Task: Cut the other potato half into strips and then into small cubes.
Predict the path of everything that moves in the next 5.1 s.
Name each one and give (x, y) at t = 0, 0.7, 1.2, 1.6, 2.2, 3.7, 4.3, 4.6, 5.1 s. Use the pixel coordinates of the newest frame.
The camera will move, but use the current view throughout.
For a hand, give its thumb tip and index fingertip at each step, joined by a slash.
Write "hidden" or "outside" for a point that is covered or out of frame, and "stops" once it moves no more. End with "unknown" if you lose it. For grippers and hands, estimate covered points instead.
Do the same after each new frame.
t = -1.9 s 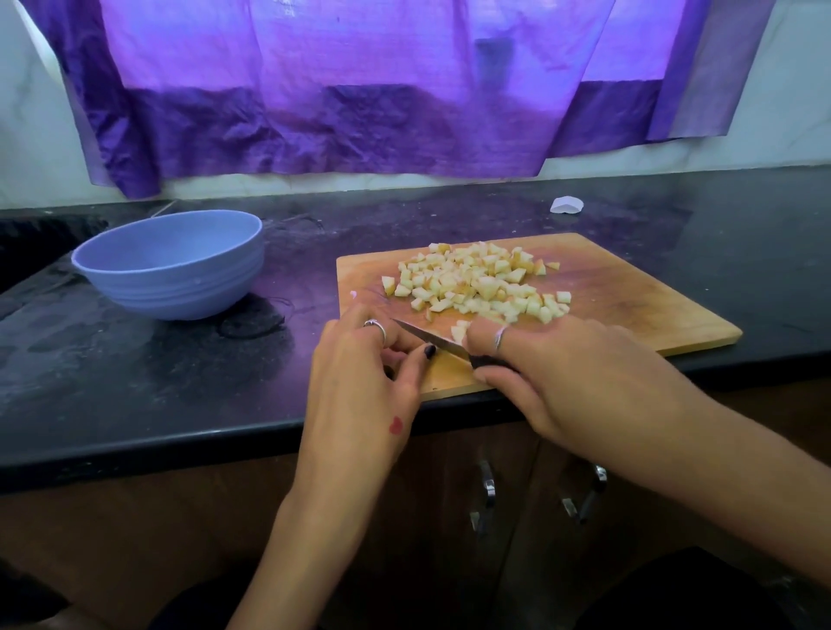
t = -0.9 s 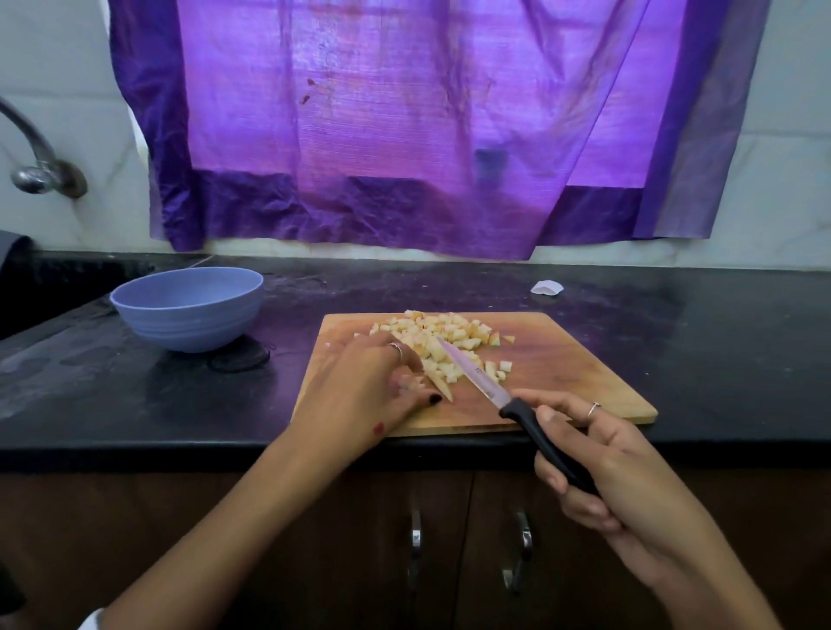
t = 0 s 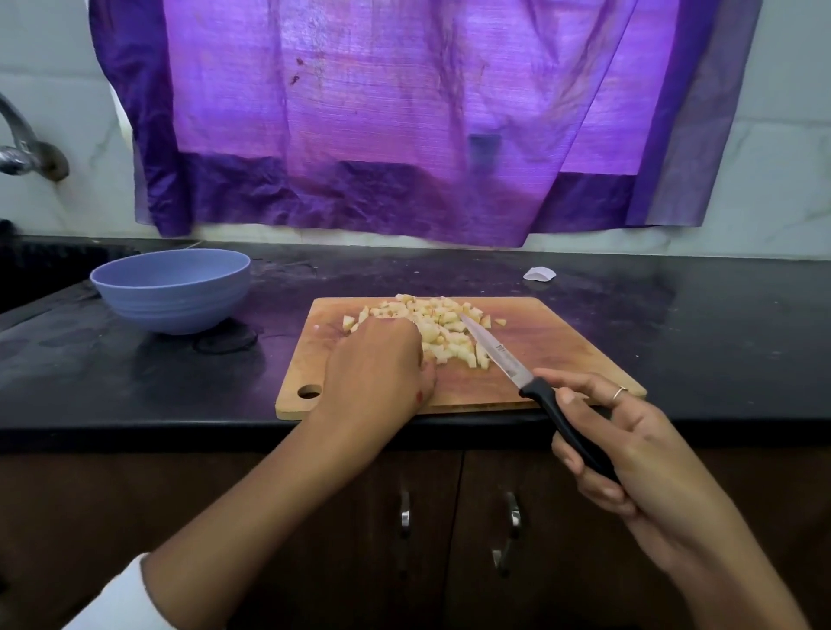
black-handled knife: (536, 388) (463, 384) (442, 379) (472, 387) (436, 385) (451, 382) (429, 378) (464, 389) (446, 383)
potato strip: (420, 370) (408, 380) stops
left hand: (436, 347)/(417, 352) (409, 376)/(398, 388) (410, 375)/(395, 396) (410, 374)/(390, 398) (408, 378)/(401, 397) (400, 372)/(400, 386) (399, 374)/(397, 392) (398, 367)/(388, 391) (402, 364)/(396, 383)
right hand: (560, 389)/(531, 368) (465, 387)/(456, 379) (441, 370)/(430, 370) (480, 387)/(459, 373) (438, 386)/(417, 366) (461, 384)/(442, 374) (434, 381)/(424, 377) (463, 385)/(455, 385) (453, 383)/(438, 381)

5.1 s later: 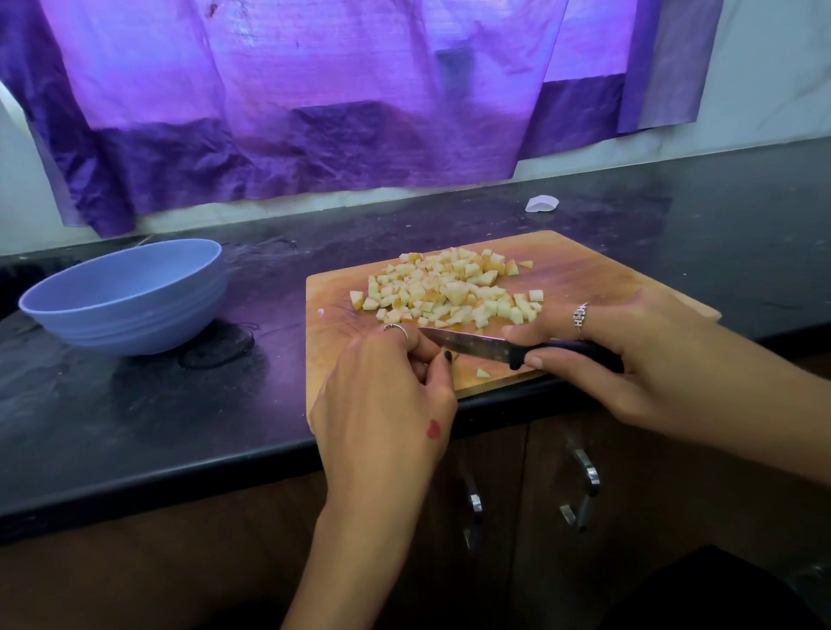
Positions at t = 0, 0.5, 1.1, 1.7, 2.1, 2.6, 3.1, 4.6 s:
black-handled knife: (515, 353) (526, 349) (591, 354) (551, 302) (468, 316) (425, 288) (490, 301) (658, 268)
left hand: (445, 338)/(442, 362) (443, 336)/(439, 360) (399, 305)/(395, 304) (365, 304)/(378, 288) (301, 301)/(309, 264) (302, 306)/(305, 264) (316, 309)/(316, 272) (424, 324)/(362, 285)
right hand: (530, 352)/(501, 352) (547, 365)/(507, 344) (635, 361)/(585, 344) (577, 306)/(548, 302) (488, 320)/(462, 312) (428, 288)/(424, 276) (500, 306)/(495, 294) (690, 277)/(658, 251)

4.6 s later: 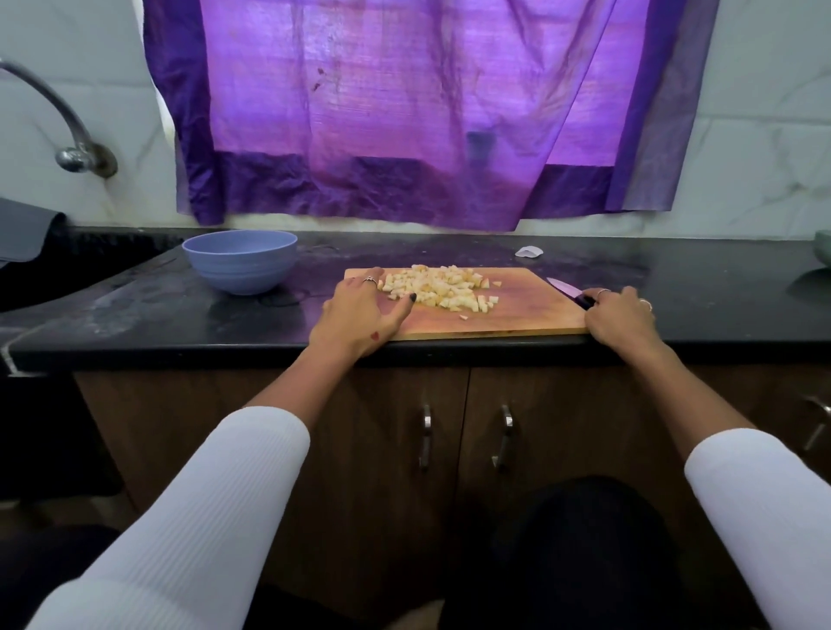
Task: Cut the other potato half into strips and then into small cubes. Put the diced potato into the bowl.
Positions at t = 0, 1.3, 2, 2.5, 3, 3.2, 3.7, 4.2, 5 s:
blue plastic bowl: (240, 261) (240, 261) (240, 261) (240, 261) (240, 261) (240, 261) (256, 262) (315, 271) (314, 262)
diced potato cubes: (439, 287) (439, 287) (439, 287) (419, 285) (414, 287) (412, 285) (425, 283) (383, 206) (314, 279)
left hand: (413, 294)/(382, 273) (410, 289)/(379, 268) (427, 325)/(385, 292) (432, 317)/(383, 285) (415, 295)/(381, 259) (328, 229)/(293, 207) (206, 236)/(217, 240) (262, 246)/(273, 245) (265, 232)/(273, 241)
right hand: (598, 306)/(586, 289) (581, 298)/(563, 292) (415, 244)/(393, 262) (418, 286)/(397, 261) (411, 282)/(409, 288) (409, 278)/(410, 287) (409, 252)/(408, 257) (347, 177)/(347, 182) (318, 246)/(311, 249)

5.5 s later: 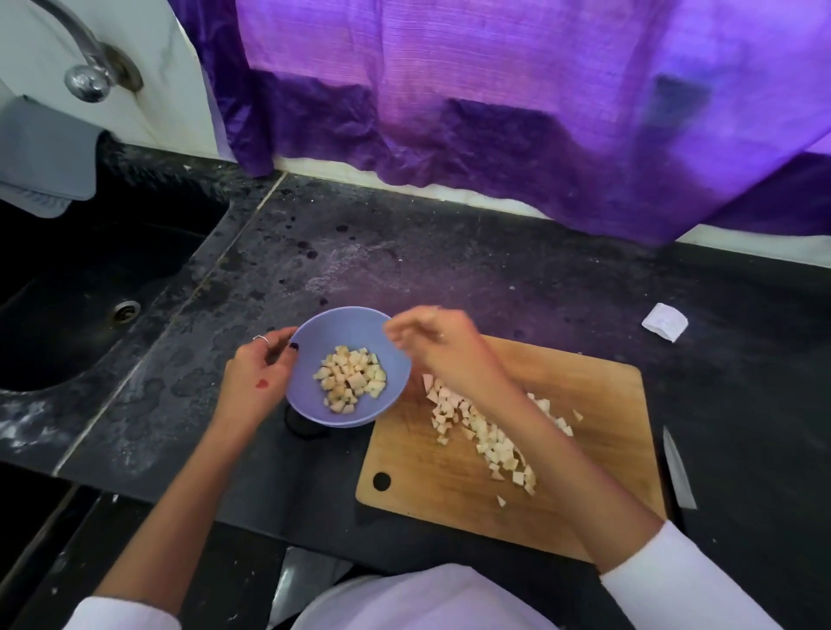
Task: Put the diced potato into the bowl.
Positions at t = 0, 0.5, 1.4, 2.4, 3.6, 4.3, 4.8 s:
left hand: (289, 348)/(302, 332) (295, 346)/(295, 328) (298, 341)/(297, 324) (279, 376)/(283, 357) stops
right hand: (411, 334)/(386, 330) (490, 476)/(499, 397) (459, 412)/(463, 399) (326, 348)/(331, 349) (441, 452)/(440, 377) (433, 436)/(441, 354) (444, 424)/(429, 410)

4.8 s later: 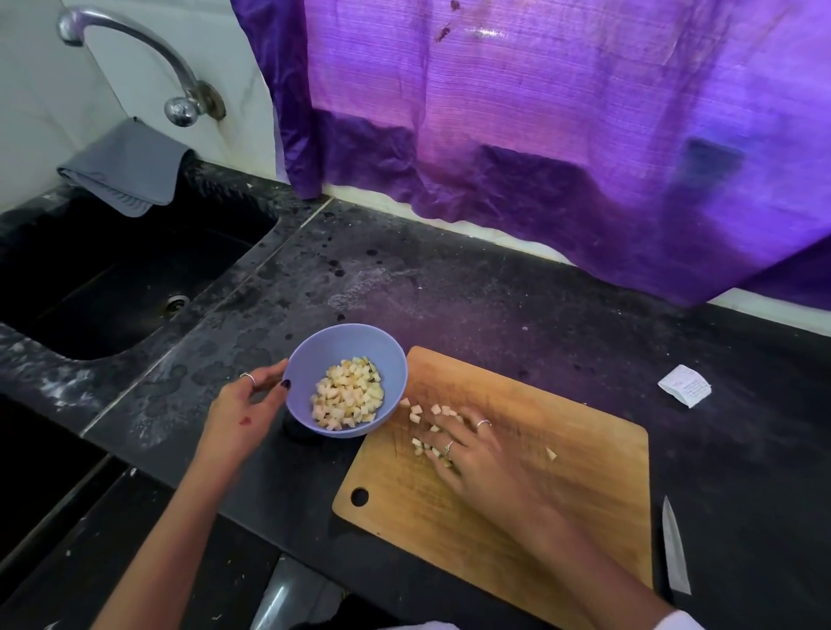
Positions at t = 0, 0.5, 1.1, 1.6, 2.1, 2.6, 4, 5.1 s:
diced potato cubes: (347, 394) (347, 394) (353, 374) (346, 394) stops
right hand: (430, 451)/(420, 436) (443, 402)/(454, 431) (361, 301)/(355, 314) (344, 333)/(319, 343) (320, 352)/(341, 357) (470, 379)/(464, 369) (462, 445)/(474, 444) (336, 335)/(340, 349)

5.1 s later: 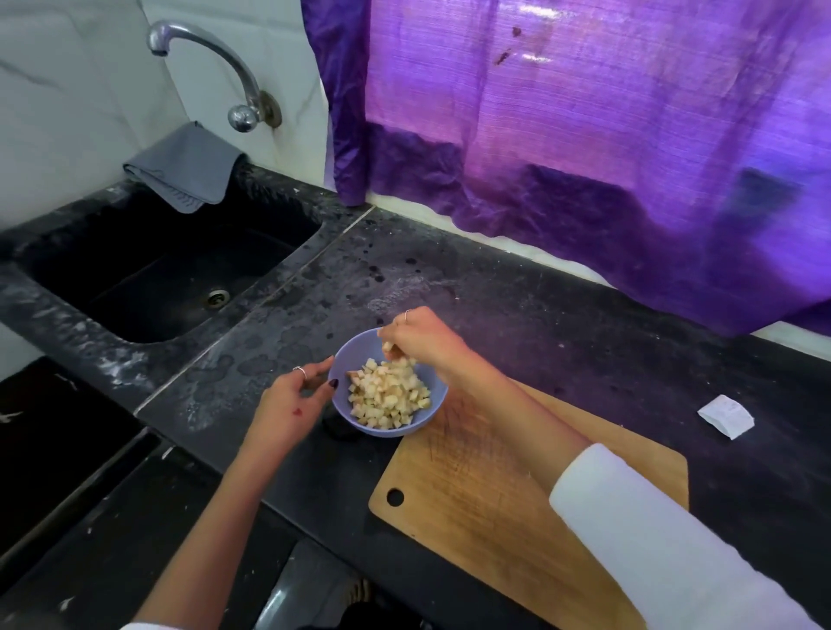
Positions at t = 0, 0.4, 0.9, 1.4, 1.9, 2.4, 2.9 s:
right hand: (383, 337)/(388, 350) (401, 340)/(390, 344) (400, 351)/(381, 340) (557, 429)/(541, 422) (531, 501)/(511, 460) outside/(507, 590) outside/(495, 608)

